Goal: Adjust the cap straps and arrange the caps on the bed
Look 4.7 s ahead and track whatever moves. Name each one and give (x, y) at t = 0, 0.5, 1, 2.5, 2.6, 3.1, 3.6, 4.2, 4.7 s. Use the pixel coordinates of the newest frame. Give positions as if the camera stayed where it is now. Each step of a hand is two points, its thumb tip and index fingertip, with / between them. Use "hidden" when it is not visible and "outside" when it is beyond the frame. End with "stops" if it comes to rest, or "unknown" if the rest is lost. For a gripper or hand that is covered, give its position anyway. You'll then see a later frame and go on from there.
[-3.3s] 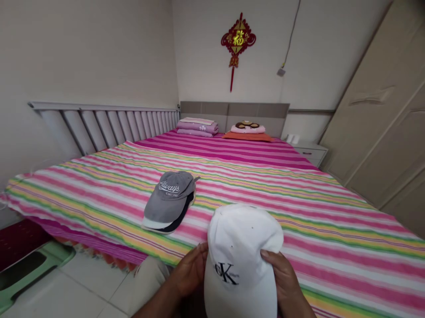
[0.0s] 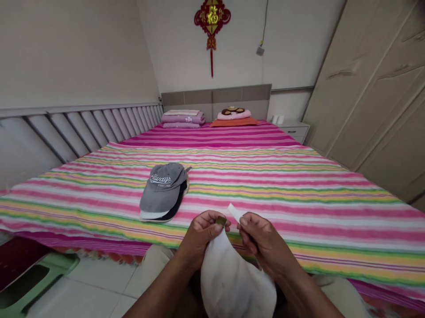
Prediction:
white CK baseball cap: (234, 279) (232, 279) (232, 278) (240, 291) (240, 290) (237, 284) (236, 284) (237, 287) (237, 288)
left hand: (223, 227)/(223, 221) (218, 223)/(219, 218) (219, 229)/(219, 220) (231, 236)/(232, 230) (232, 236)/(231, 231) (225, 233)/(224, 228) (228, 235)/(225, 232) (230, 235)/(227, 231) (233, 236)/(229, 232)
right hand: (241, 216)/(243, 231) (238, 224)/(245, 236) (235, 225)/(242, 238) (236, 236)/(243, 229) (236, 232)/(242, 229) (246, 237)/(253, 255) (237, 231)/(243, 243) (234, 231)/(239, 244) (234, 231)/(240, 241)

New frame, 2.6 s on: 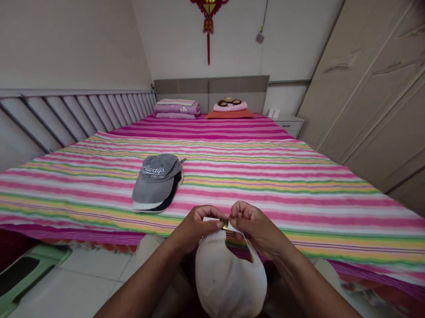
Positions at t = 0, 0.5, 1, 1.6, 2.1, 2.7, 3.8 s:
white CK baseball cap: (230, 274) (228, 268) (227, 268) (228, 271) (228, 272) (223, 268) (231, 255)
left hand: (224, 225)/(224, 219) (218, 222)/(217, 217) (221, 224)/(218, 220) (223, 224)/(220, 220) (226, 225)/(221, 221) (212, 219)/(210, 221) (206, 200)/(211, 199)
right hand: (229, 220)/(235, 217) (238, 225)/(244, 241) (229, 219)/(235, 231) (226, 220)/(231, 232) (227, 220)/(233, 229) (241, 223)/(242, 238) (261, 220)/(248, 218)

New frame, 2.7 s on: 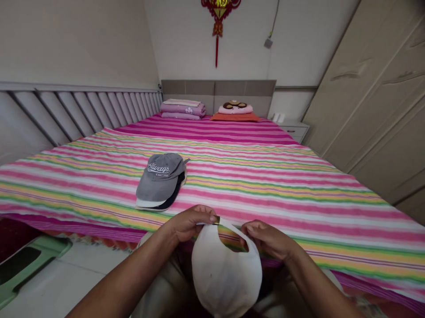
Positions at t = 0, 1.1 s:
white CK baseball cap: (226, 270) (235, 257)
left hand: (217, 220)/(215, 222) (211, 200)/(216, 200)
right hand: (246, 226)/(245, 241) (267, 224)/(253, 221)

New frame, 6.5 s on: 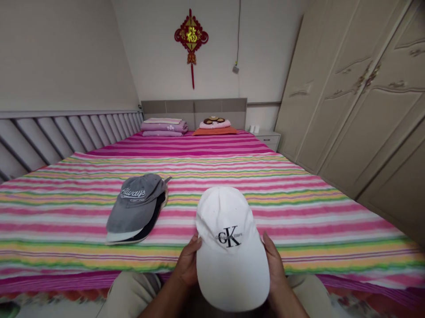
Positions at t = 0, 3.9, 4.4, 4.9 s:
white CK baseball cap: (230, 244) (283, 199) stops
gray Always baseball cap: (136, 201) (126, 201) (128, 182) (178, 204)
left hand: (205, 241)/(206, 233) (114, 232)/(114, 234) (123, 200)/(120, 193) (169, 231)/(167, 216)

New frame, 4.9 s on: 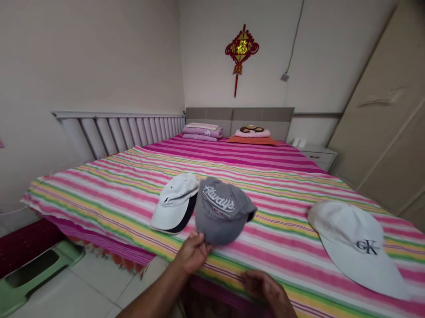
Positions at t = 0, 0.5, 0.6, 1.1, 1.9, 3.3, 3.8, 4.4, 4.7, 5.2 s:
gray Always baseball cap: (222, 210) (257, 278) (257, 283) (259, 289) (260, 293) outside outside outside stops
left hand: (206, 233)/(205, 218) (210, 269)/(222, 262) (209, 254)/(222, 256) (213, 265)/(233, 247) (215, 244)/(242, 243) (241, 276)/(246, 273) (243, 275)/(244, 272) (240, 281)/(240, 273) stops

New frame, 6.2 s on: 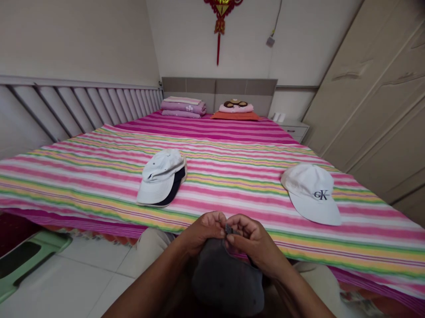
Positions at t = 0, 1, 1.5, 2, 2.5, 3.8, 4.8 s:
gray Always baseball cap: (227, 276) (229, 269) (230, 270) (230, 269) (230, 269) (224, 268) (229, 273)
left hand: (226, 234)/(226, 226) (229, 239)/(231, 233) (231, 242)/(234, 238) (231, 240)/(233, 241) (231, 242)/(233, 239) (229, 234)/(229, 233) (226, 227)/(234, 217)
right hand: (227, 236)/(228, 228) (236, 225)/(235, 227) (235, 223)/(237, 227) (235, 232)/(236, 226) (234, 239)/(238, 237) (235, 236)/(230, 233) (244, 226)/(243, 237)

